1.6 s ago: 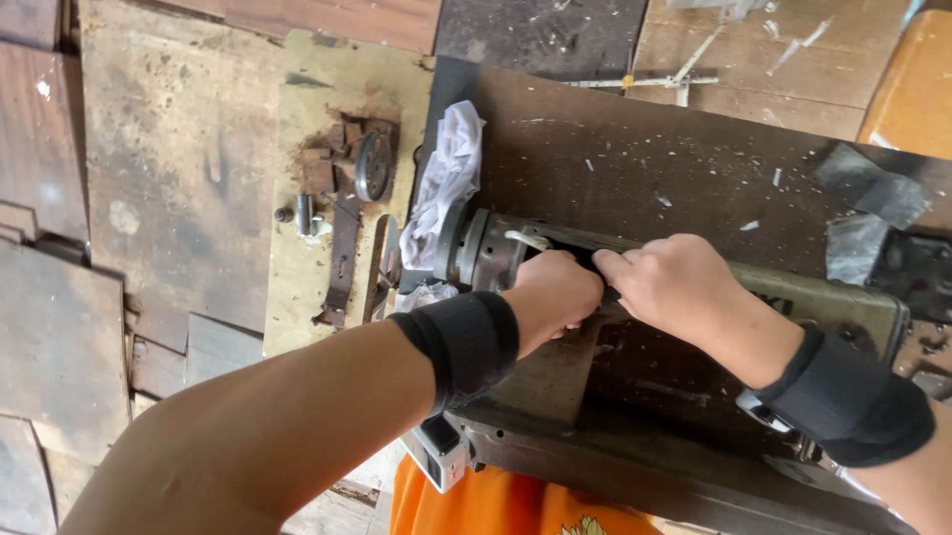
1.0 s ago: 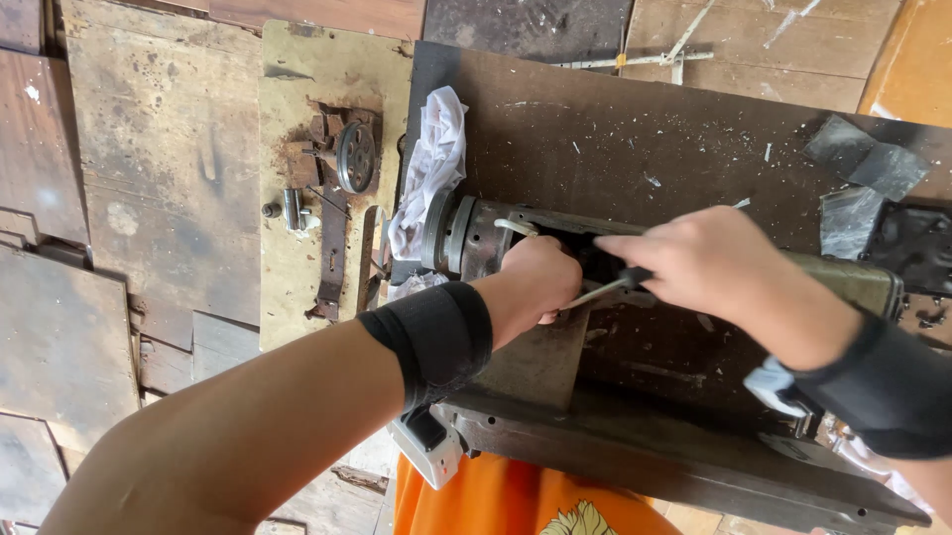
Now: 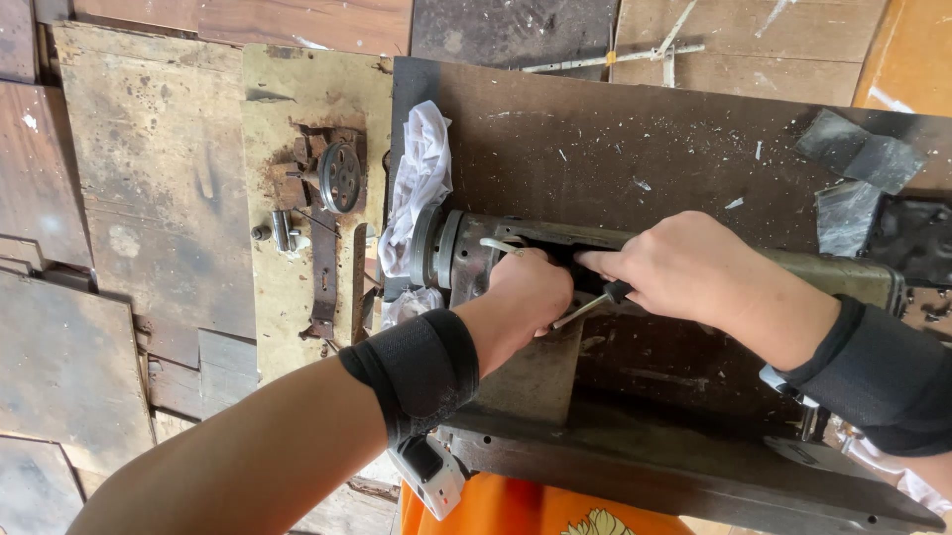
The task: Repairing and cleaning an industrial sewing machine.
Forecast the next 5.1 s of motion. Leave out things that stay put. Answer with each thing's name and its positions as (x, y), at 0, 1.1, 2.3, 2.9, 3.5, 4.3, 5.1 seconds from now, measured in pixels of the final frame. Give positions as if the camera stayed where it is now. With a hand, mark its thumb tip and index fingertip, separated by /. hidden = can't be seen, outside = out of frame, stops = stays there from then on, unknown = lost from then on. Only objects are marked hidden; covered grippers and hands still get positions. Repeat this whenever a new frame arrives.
black-handled screwdriver: (610, 294) (594, 276) outside (944, 233) (627, 236) (602, 241) (598, 245)
left hand: (548, 302)/(549, 306) (571, 264)/(562, 276) (546, 273)/(538, 287) (558, 257)/(557, 266) (581, 257)/(571, 268) (574, 262)/(577, 265) (583, 259)/(577, 268)
right hand: (630, 289)/(578, 258) (616, 258)/(611, 255) (948, 277)/(950, 255) (918, 241)/(921, 229) (622, 261)/(618, 242) (593, 259)/(591, 239) (591, 261)/(587, 244)

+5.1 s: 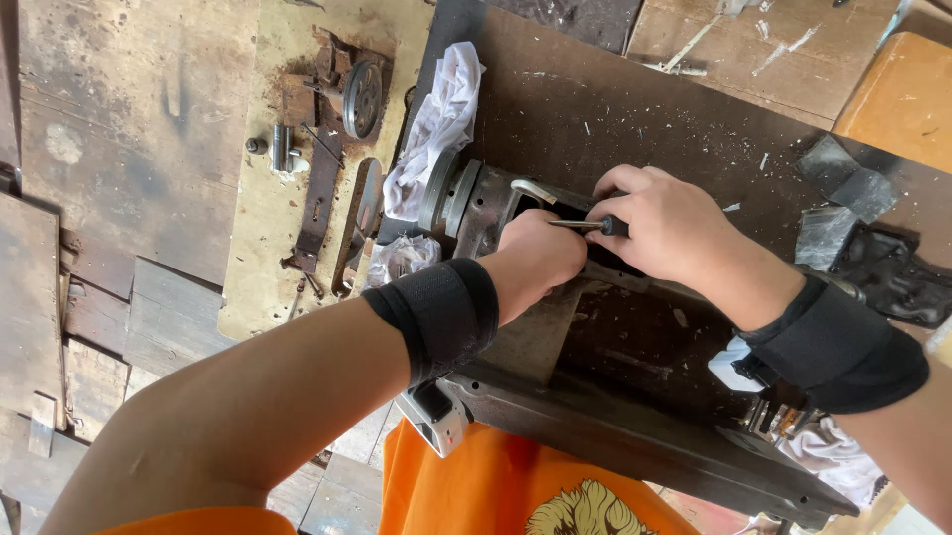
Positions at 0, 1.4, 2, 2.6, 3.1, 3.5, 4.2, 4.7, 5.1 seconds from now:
black-handled screwdriver: (604, 226) (602, 228) (603, 228) (674, 218) (618, 226) (606, 229) hidden hidden hidden
left hand: (585, 239)/(576, 248) (575, 241)/(573, 251) (570, 249)/(568, 258) (565, 241)/(566, 253) (578, 234)/(572, 257) stops
right hand: (595, 241)/(593, 224) (592, 239)/(584, 226) (603, 242)/(585, 227) (680, 240)/(699, 198) (668, 228)/(664, 225) (656, 230)/(650, 229) (633, 235)/(633, 240) stops

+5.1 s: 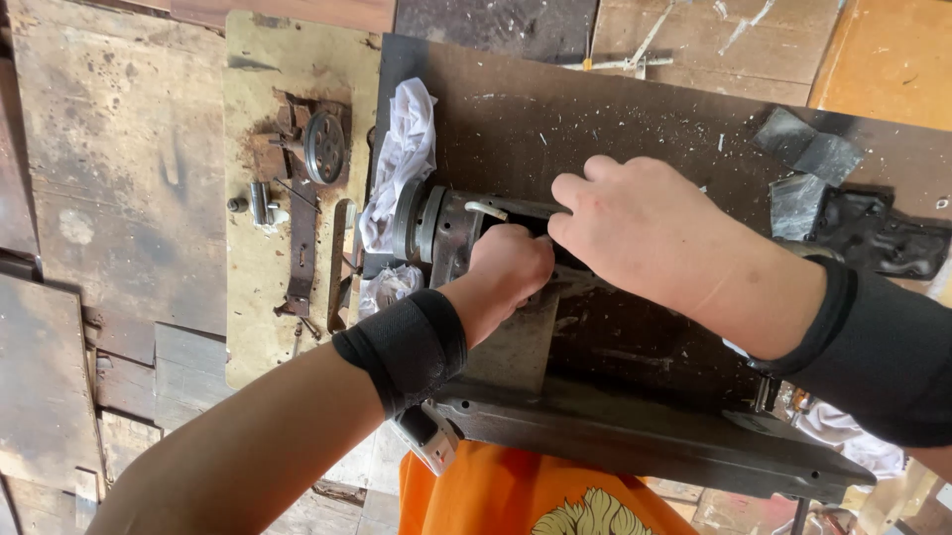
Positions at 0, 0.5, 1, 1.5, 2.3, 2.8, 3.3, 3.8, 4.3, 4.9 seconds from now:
left hand: (547, 241)/(541, 261) (543, 249)/(542, 259) (544, 252)/(538, 265) (507, 269)/(513, 268) (574, 235)/(558, 253) (579, 220)/(570, 233) (573, 219)/(567, 234) (571, 206)/(576, 221) (555, 208)/(559, 220) (559, 213)/(555, 219)
right hand: (589, 237)/(592, 237) (583, 233)/(585, 232) (588, 230)/(586, 226) (588, 234)/(592, 234) (586, 252)/(580, 247) (551, 219)/(558, 207) (565, 258)/(556, 242) (567, 260)/(554, 205) (576, 266)/(562, 214) (564, 253)/(558, 233)

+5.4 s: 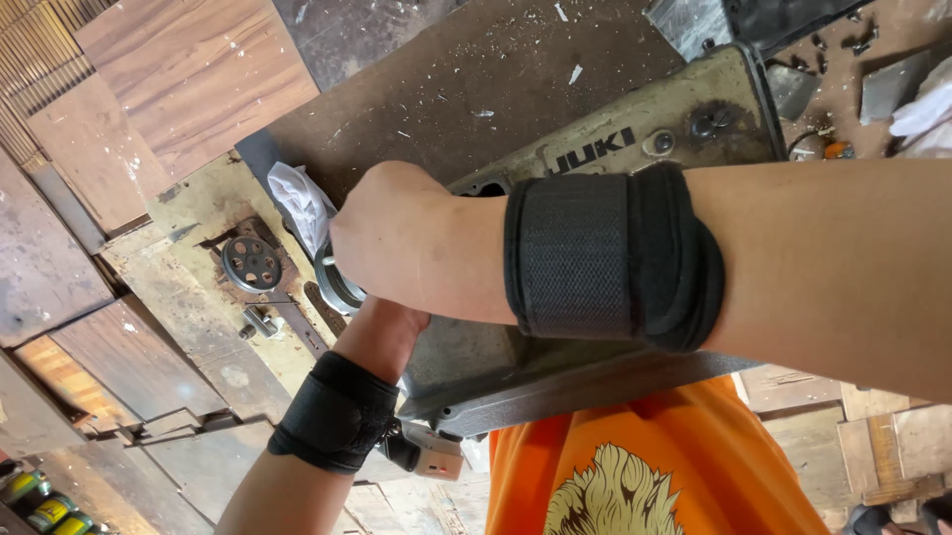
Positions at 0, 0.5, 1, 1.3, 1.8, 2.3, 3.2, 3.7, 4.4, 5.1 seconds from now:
left hand: (437, 216)/(450, 201) (424, 206)/(444, 198) (429, 219)/(446, 226) (426, 214)/(440, 221) (443, 217)/(444, 223) (446, 225)/(448, 237) (454, 228)/(452, 232) (444, 219)/(445, 229) (432, 235)/(443, 249) (450, 237)/(461, 247)
right hand: (410, 274)/(401, 260) (422, 271)/(406, 249) (420, 272)/(411, 265) (425, 276)/(409, 259) (423, 255)/(420, 248) (430, 242)/(430, 239) (415, 255)/(393, 234) (417, 253)/(396, 234) (430, 234)/(417, 205) (420, 236)/(406, 204)

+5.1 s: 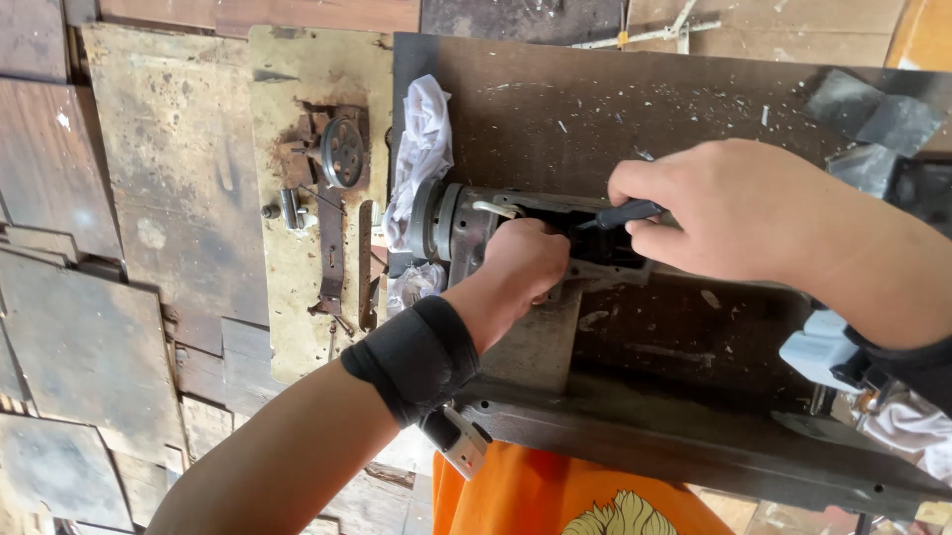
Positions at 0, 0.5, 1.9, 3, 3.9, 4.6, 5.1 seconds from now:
black-handled screwdriver: (617, 215) (602, 234) (606, 225) hidden hidden hidden hidden
left hand: (563, 243)/(564, 256) (549, 273)/(559, 270) (578, 245)/(555, 244) (558, 246)/(542, 264) (581, 223)/(569, 222) (576, 207)/(574, 213) (559, 209)/(567, 212)
right hand: (627, 244)/(622, 207) (625, 260)/(618, 229) (631, 248)/(619, 214) (594, 240)/(592, 217) (591, 258)/(573, 214) (592, 250)/(586, 227) (581, 275)/(571, 214)

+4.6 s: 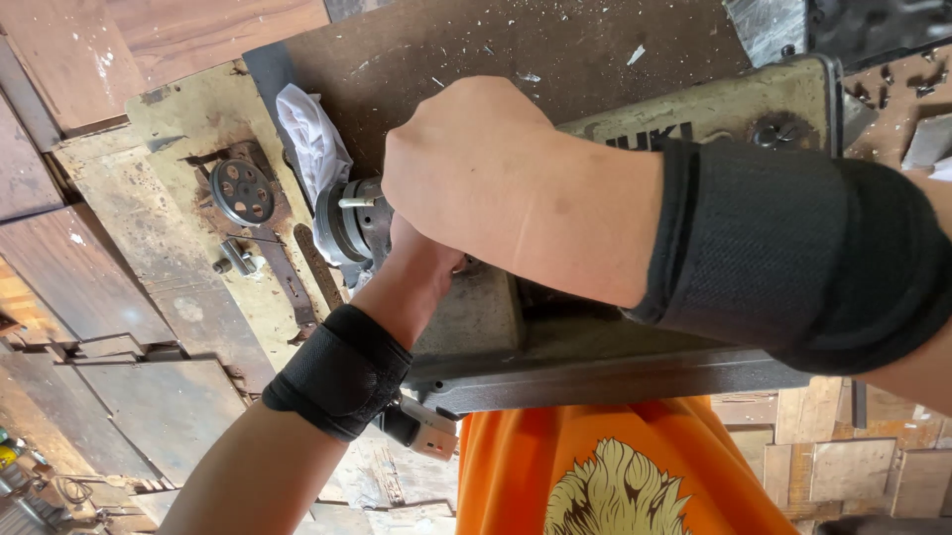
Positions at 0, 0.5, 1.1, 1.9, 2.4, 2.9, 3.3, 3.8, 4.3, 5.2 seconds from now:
black-handled screwdriver: hidden hidden hidden hidden hidden hidden hidden (471, 140) (718, 88) outside
left hand: (463, 165)/(473, 169) (455, 171)/(471, 170) (449, 186)/(481, 191) (453, 199)/(483, 206) (460, 192)/(480, 210) (484, 200)/(499, 215) (501, 185)/(494, 205) (474, 200)/(481, 205) (481, 190)/(477, 208) (466, 244)/(442, 259)
right hand: (460, 211)/(448, 188) (465, 239)/(434, 180) (473, 212)/(438, 161) (463, 202)/(490, 181) (487, 211)/(449, 154) (486, 198)/(484, 190) (470, 201)/(485, 173) (471, 160)/(501, 115) outside outside

